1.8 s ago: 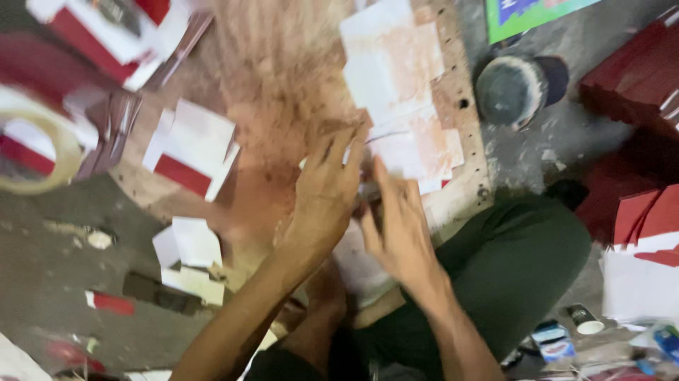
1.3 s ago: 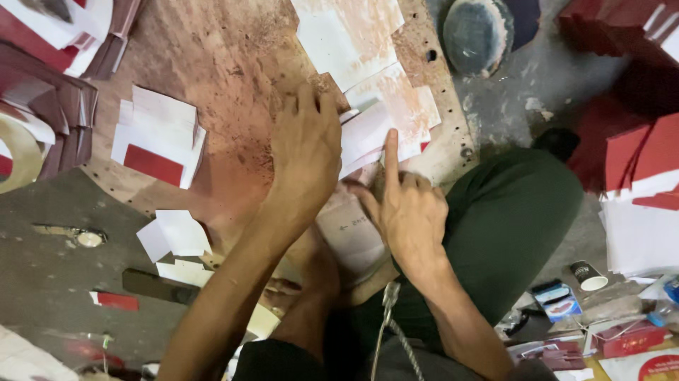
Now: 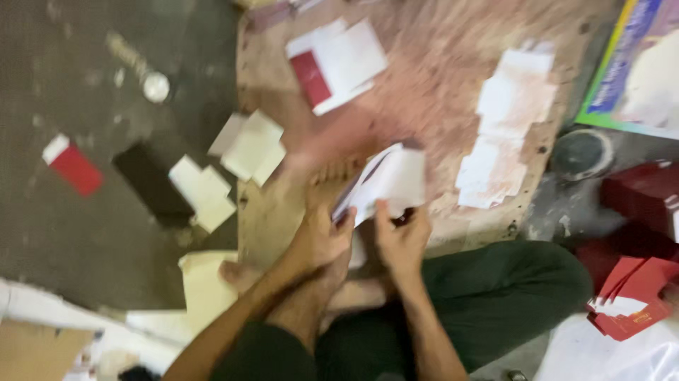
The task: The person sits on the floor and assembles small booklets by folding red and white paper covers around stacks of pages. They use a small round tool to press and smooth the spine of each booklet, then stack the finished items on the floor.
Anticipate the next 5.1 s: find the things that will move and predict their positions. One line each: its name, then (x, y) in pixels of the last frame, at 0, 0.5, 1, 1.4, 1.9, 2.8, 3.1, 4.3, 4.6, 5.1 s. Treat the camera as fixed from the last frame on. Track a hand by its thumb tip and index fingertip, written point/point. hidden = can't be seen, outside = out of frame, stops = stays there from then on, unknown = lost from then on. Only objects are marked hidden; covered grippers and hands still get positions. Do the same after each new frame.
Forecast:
stack of white and red paper blanks: (387, 182) (376, 163) (376, 200) (357, 184) (353, 165) (388, 234) (334, 165) (363, 211) (363, 182) (372, 182)
left hand: (355, 206)/(353, 194) (334, 202)/(337, 169) (357, 217)/(367, 179) (357, 201)/(358, 165) (352, 211)/(347, 181) (365, 216)/(366, 189) (346, 193)/(347, 167) (349, 215)/(342, 176) (354, 218)/(346, 180) (348, 219)/(337, 182)
right hand: (389, 193)/(407, 178) (419, 259)/(441, 234) (395, 223)/(392, 216) (388, 210)/(388, 199) (391, 200)/(398, 186) (383, 204)/(387, 196) (400, 218)/(392, 204) (396, 228)/(400, 210) (394, 222)/(394, 212) (390, 235)/(392, 232)

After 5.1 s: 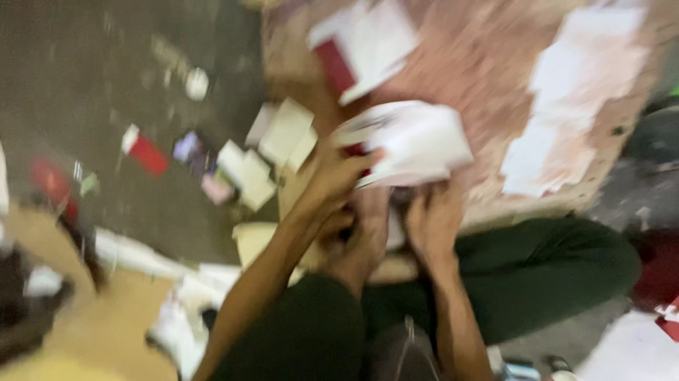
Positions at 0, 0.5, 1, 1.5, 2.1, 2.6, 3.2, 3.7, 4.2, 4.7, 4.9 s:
stack of white and red paper blanks: (408, 143) (403, 118) (407, 123) (391, 113) (407, 151) (400, 147) (388, 125) (386, 127) (384, 128) (388, 135) (400, 157)
left hand: (381, 184)/(369, 143) (381, 168)/(366, 131) (383, 168)/(369, 130) (376, 157)/(361, 120) (386, 161)/(377, 125) (380, 160)/(372, 125) (379, 163)/(371, 132) (384, 164)/(378, 137) (385, 168)/(373, 141) (388, 163)/(370, 131) (388, 159)/(370, 126)
right hand: (429, 201)/(432, 198) (430, 180)/(436, 169) (434, 191)/(439, 179) (425, 176)/(429, 165) (439, 164)/(442, 152) (425, 162)/(426, 160) (424, 154)/(433, 136) (418, 155)/(427, 136) (417, 159)/(428, 139) (415, 176)/(427, 156) (416, 165)/(436, 140)

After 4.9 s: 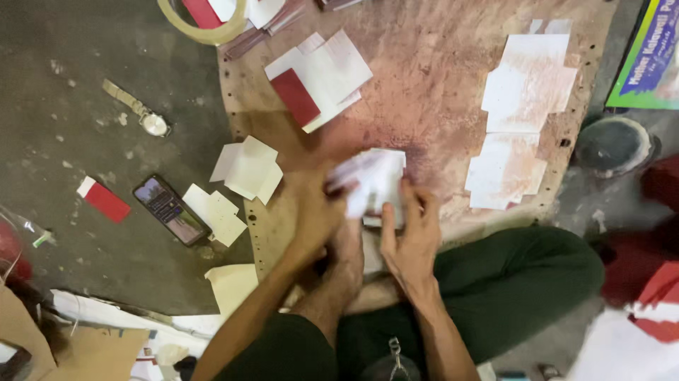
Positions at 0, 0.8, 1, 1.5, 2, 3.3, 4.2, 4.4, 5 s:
stack of white and red paper blanks: (368, 182) (356, 158) (365, 179) (359, 187) (368, 174) (345, 167) (362, 175) (363, 190) (356, 174)
left hand: (358, 185)/(338, 156) (359, 192)/(343, 169) (356, 186)/(340, 160) (342, 162)/(329, 143) (355, 181)/(347, 158) (334, 177)/(328, 172) (346, 177)/(330, 159) (355, 185)/(340, 163) (353, 174)/(337, 146)
right hand: (384, 188)/(399, 164) (385, 193)/(394, 174) (388, 192)/(397, 170) (390, 217)/(392, 199) (390, 191)/(396, 168) (387, 202)/(399, 179) (385, 201)/(390, 181) (387, 198)/(394, 179) (378, 196)/(389, 173)

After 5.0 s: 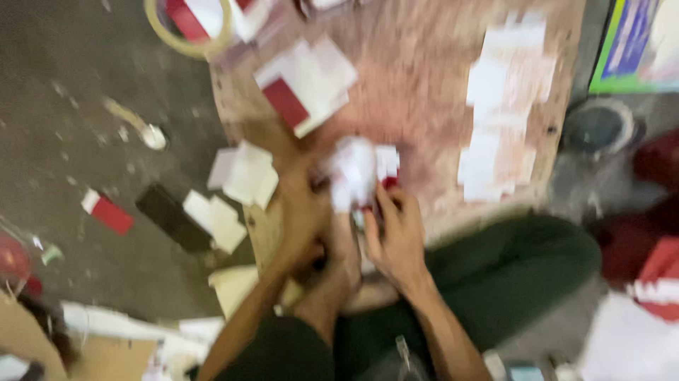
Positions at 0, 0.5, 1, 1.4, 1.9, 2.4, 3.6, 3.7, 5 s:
stack of white and red paper blanks: (348, 175) (352, 172) (364, 178) (303, 147) (356, 179) (327, 164) (331, 178) (344, 177) (354, 157)
left hand: (345, 175)/(328, 149) (349, 184)/(329, 156) (345, 172)/(331, 159) (317, 166)/(310, 153) (344, 173)/(329, 162) (315, 170)/(311, 155) (313, 167)/(305, 157) (327, 172)/(315, 162) (337, 167)/(325, 156)
right hand: (371, 195)/(380, 172) (371, 185)/(378, 163) (385, 183)/(394, 163) (367, 210)/(370, 192) (374, 205)/(384, 184) (370, 200)/(382, 185) (382, 202)/(399, 161) (384, 201)/(406, 165) (380, 202)/(388, 178)

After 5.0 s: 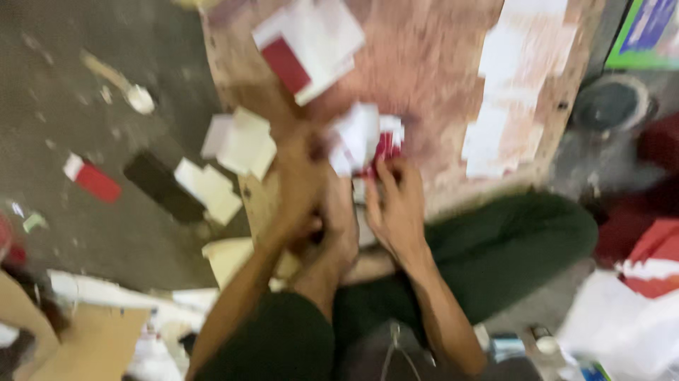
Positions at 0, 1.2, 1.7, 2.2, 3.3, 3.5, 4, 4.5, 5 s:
stack of white and red paper blanks: (350, 140) (320, 124) (355, 163) (318, 133) hidden hidden hidden hidden hidden
stack of white paper blanks with red flap: (308, 48) (308, 48) (308, 48) (308, 48) (308, 48) (308, 48) (310, 76) (352, 147) (347, 160)
left hand: (333, 150)/(320, 139) (323, 154)/(315, 146) (332, 162)/(327, 152) (339, 147)/(332, 146) (362, 168)/(358, 127) (345, 168)/(333, 118) (279, 89)/(263, 64) (336, 159)/(341, 131) (325, 181)/(337, 135)
right hand: (377, 186)/(385, 161) (372, 182)/(378, 163) (373, 178)/(375, 162) (375, 173)/(382, 161) (369, 78)/(374, 66) (326, 60)/(352, 35) (338, 83)/(349, 56) (376, 136)/(381, 132) (372, 140)/(378, 137)

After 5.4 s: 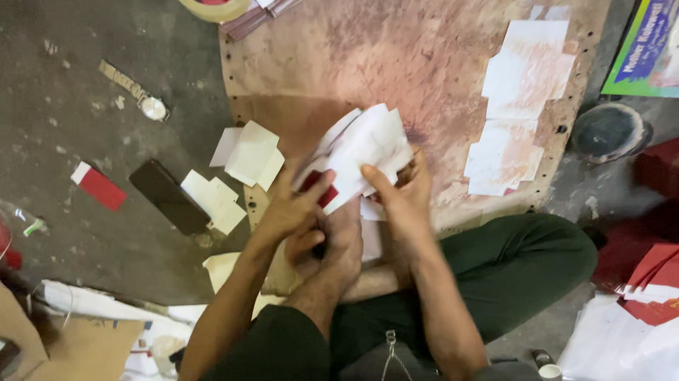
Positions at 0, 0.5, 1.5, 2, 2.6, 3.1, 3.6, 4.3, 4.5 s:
stack of white paper blanks with red flap: (355, 156) (321, 154) (359, 184) (354, 188) (339, 160) (318, 176) (324, 174) (333, 178) (328, 185)
red paper cover with gold print: hidden hidden hidden hidden hidden (336, 125) (336, 125) (306, 88) (391, 170)
left hand: (328, 183)/(324, 153) (300, 189)/(301, 157) (330, 189)/(333, 158) (327, 189)/(327, 160) (334, 219)/(332, 191) (299, 196)/(300, 182) (298, 192)/(310, 163) (323, 183)/(316, 167) (303, 203)/(308, 180)
right hand: (372, 175)/(389, 153) (363, 230)/(379, 208) (389, 183)/(397, 164) (382, 183)/(391, 163) (383, 208)/(388, 194) (372, 205)/(385, 191) (365, 218)/(379, 198) (334, 91)/(330, 58) (394, 198)/(394, 178)

